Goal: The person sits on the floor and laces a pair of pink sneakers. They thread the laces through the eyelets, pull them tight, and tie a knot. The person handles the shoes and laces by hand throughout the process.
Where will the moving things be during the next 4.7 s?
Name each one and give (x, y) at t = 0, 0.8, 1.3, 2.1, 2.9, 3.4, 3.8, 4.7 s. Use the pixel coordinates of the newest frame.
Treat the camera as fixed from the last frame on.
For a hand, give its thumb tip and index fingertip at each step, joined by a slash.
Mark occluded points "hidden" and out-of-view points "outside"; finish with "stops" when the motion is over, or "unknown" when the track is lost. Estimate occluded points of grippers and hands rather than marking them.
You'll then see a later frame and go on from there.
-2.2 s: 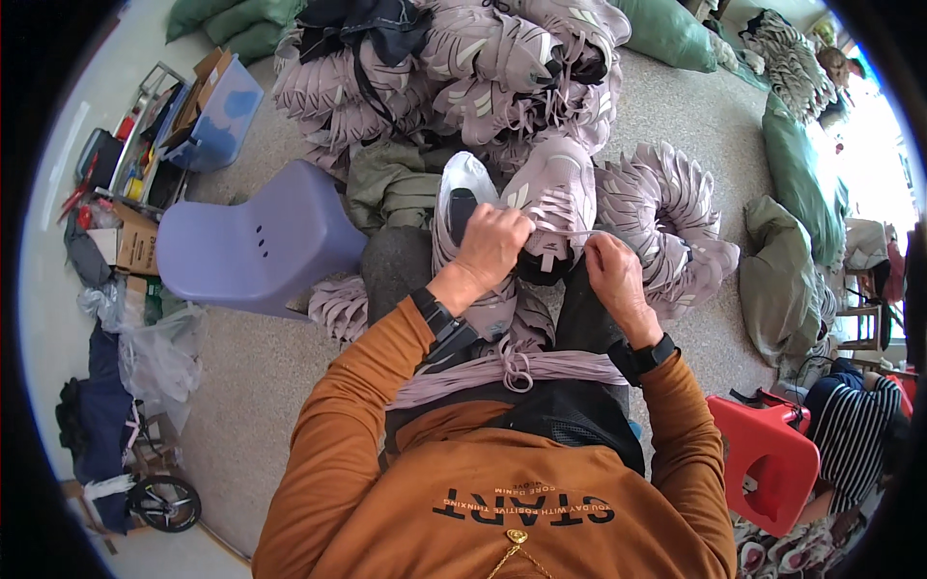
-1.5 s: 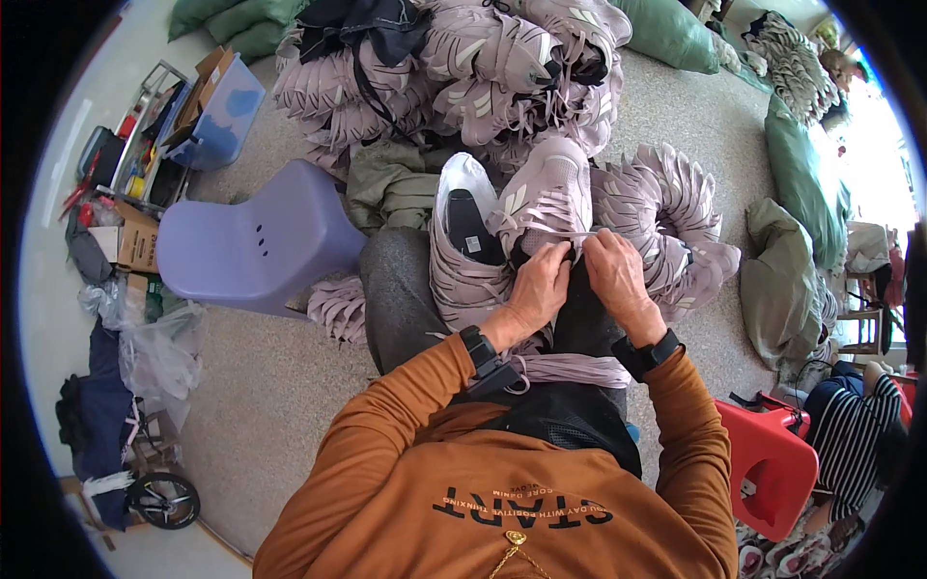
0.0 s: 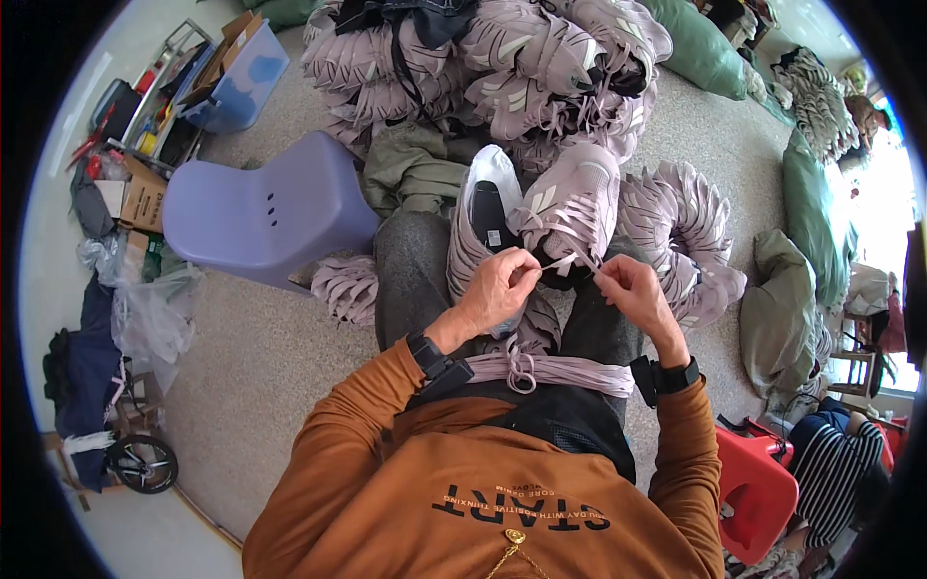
pink shoelace: (569, 249) (577, 238) (566, 250) (569, 216) (580, 253) (582, 246) (574, 258) (575, 256)
left hand: (535, 273)/(534, 272) (557, 268)/(547, 256) (522, 297)/(508, 287) (543, 237)/(541, 228) (551, 228)/(543, 226) (543, 220)/(537, 219) (543, 217)/(532, 218) (536, 218)/(533, 218)
right hand: (600, 274)/(602, 276) (593, 263)/(607, 257) (593, 260)/(608, 251) (557, 239)/(553, 239) (629, 304)/(630, 304) (653, 281)/(645, 288) (631, 309)/(631, 322) (625, 322)/(626, 329)

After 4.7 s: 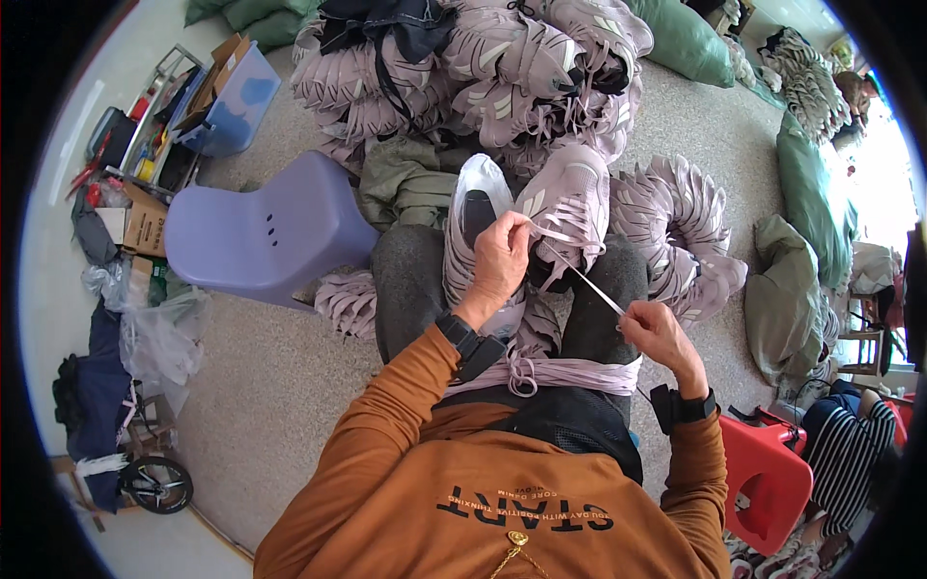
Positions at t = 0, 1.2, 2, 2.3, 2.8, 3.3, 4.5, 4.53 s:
pink sneaker upper: (566, 203) (530, 205) (467, 199) (460, 211) (452, 212) (388, 177) (422, 208) (422, 208)
pink sneaker upper: hidden hidden (561, 203) (561, 204) (561, 217) (667, 352) (594, 278) (590, 275)
pink shoelace: (569, 258) (508, 244) hidden hidden hidden hidden hidden hidden
stack of laced pink uppers: (469, 261) (466, 261) (481, 294) (483, 303) (482, 320) (475, 399) (474, 337) (474, 337)
left hand: (527, 222)/(525, 223) (507, 302)/(508, 299) (493, 248)/(481, 227) (517, 262)/(508, 246) (524, 272)/(502, 277) (516, 375)/(473, 376) (535, 189)/(543, 155) (530, 187)/(538, 153)
right hand: (624, 319)/(625, 327) (536, 187)/(528, 182) (597, 237)/(601, 204) (590, 243)/(599, 225) (596, 207)/(582, 213) (760, 274)/(734, 241) (650, 278)/(633, 260) (645, 271)/(629, 254)

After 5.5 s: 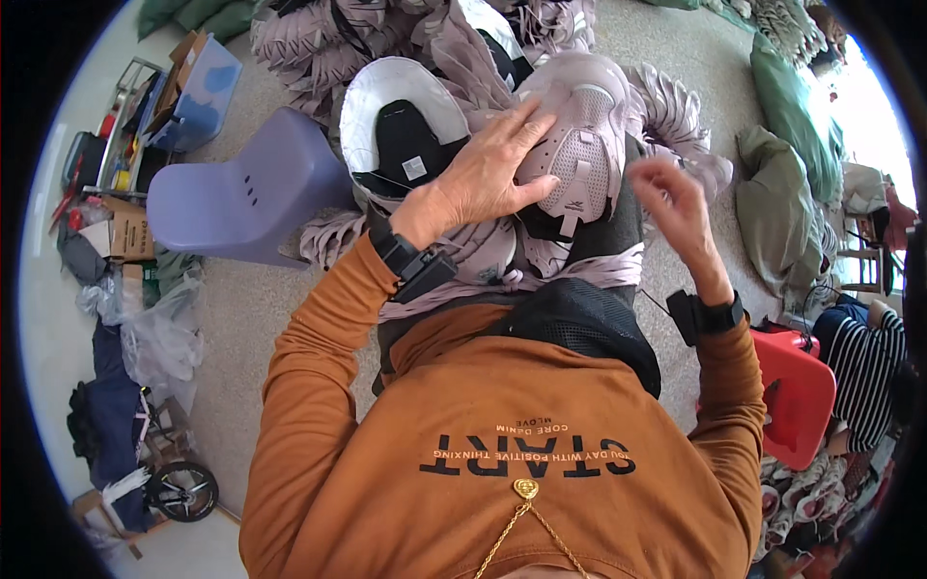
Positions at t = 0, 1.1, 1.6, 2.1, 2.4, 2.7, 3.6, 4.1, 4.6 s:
pink sneaker upper: (575, 142) (580, 142) (580, 142) (580, 142) (571, 120) (572, 120) (556, 125) stops
pink shoelace: hidden (645, 245) (614, 178) (612, 249) (588, 186) (581, 183) (591, 184) (594, 188) (585, 184)
left hand: (553, 184)/(552, 113) (606, 273)/(612, 265) (387, 140)/(367, 148) (501, 231)/(491, 213) (599, 204)/(580, 179) (569, 194)/(570, 180) (596, 207)/(589, 180) (598, 210)/(594, 186) (575, 189)/(574, 184)
right hand: (632, 194)/(627, 171) (690, 240)/(684, 251) (828, 257)/(816, 284) (741, 203)/(728, 193) (606, 171)/(598, 175) (603, 175)/(589, 180) (612, 175)/(617, 175) (608, 173)/(614, 170) (594, 184)/(613, 191)

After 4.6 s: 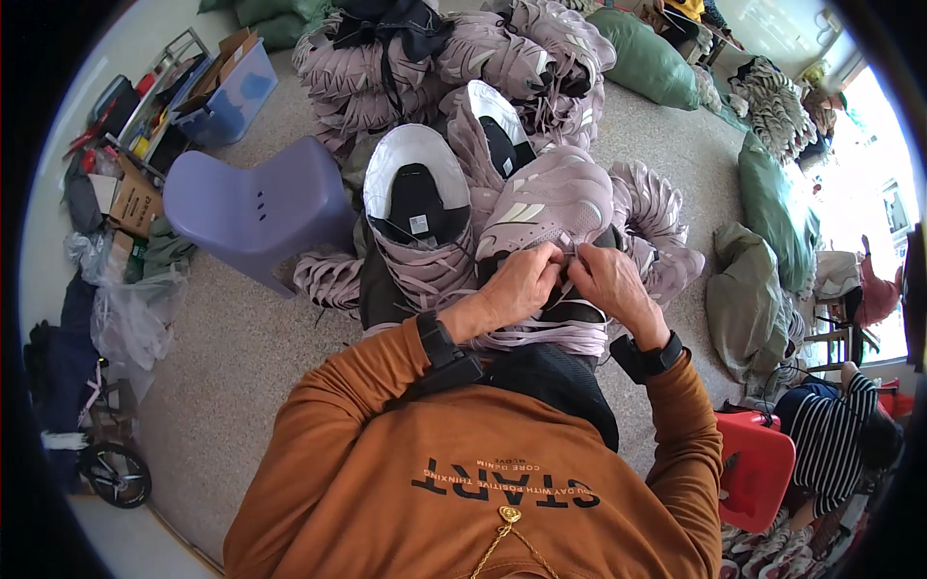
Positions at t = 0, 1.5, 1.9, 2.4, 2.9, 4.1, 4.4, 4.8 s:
pink sneaker upper: (550, 207) (555, 212) (555, 212) (555, 212) (555, 212) (557, 226) stops
pink shoelace: (566, 261) (582, 273) (603, 283) (592, 289) (576, 262) (538, 252) (531, 258) (532, 266)
left hand: (557, 264)/(557, 260) (563, 309)/(565, 319) (528, 299)/(528, 318) (568, 293)/(561, 305) (567, 286)/(559, 282) (557, 222)/(558, 182) (561, 221)/(560, 188) (553, 230)/(591, 198)
right hand: (574, 261)/(589, 269) (630, 279)/(620, 268) (703, 277)/(694, 284) (630, 299)/(622, 299) (579, 293)/(572, 281) (579, 246)/(574, 250) stops

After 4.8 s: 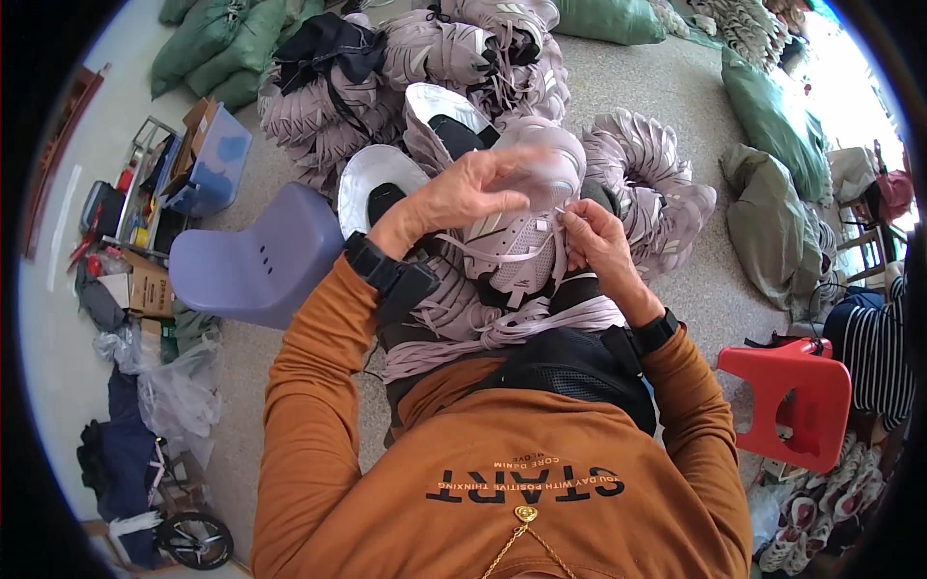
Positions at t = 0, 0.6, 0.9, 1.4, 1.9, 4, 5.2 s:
pink shoelace: (524, 252) (547, 240) (552, 243) (547, 242) (547, 223) (563, 211) (565, 223)
left hand: (528, 212)/(560, 166) (530, 231)/(552, 194) (537, 237)/(551, 194) (535, 231)/(548, 195) (537, 213)/(559, 192) (486, 204)/(483, 203) (523, 216)/(522, 211)
right hand: (565, 214)/(560, 221) (564, 223)/(558, 232) (562, 224)/(559, 235) (556, 233)/(555, 242) (554, 229)/(554, 220) (687, 201)/(679, 196) (555, 256)/(538, 228)

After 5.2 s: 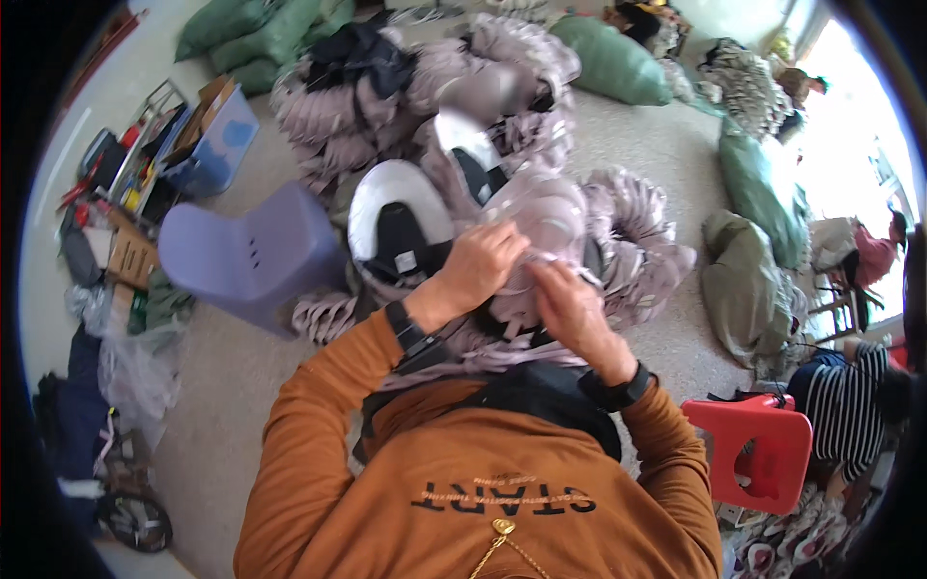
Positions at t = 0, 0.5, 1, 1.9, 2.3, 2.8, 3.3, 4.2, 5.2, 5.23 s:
pink sneaker upper: (539, 243) (535, 231) (534, 231) (533, 244) (526, 247) (519, 242) stops
pink shoelace: (558, 265) (556, 265) (558, 270) (524, 275) (552, 271) (536, 284) (523, 295) (541, 277) (533, 245) (537, 244)
left hand: (520, 254)/(519, 249) (508, 281)/(521, 242) (506, 262)/(514, 250) (509, 257)/(504, 248) (506, 295)/(511, 279) (513, 334)/(521, 325) (492, 305)/(500, 300) (522, 320)/(513, 301) (521, 255)/(493, 220) (528, 262)/(494, 219)
right hand: (544, 294)/(533, 266) (538, 298)/(527, 262) (521, 288)/(523, 271) (534, 355)/(534, 371) (634, 281)/(619, 281) (551, 277)/(543, 273) (541, 289)/(541, 286) (538, 323)/(528, 309) (548, 236)/(539, 229) (555, 236)/(545, 228)

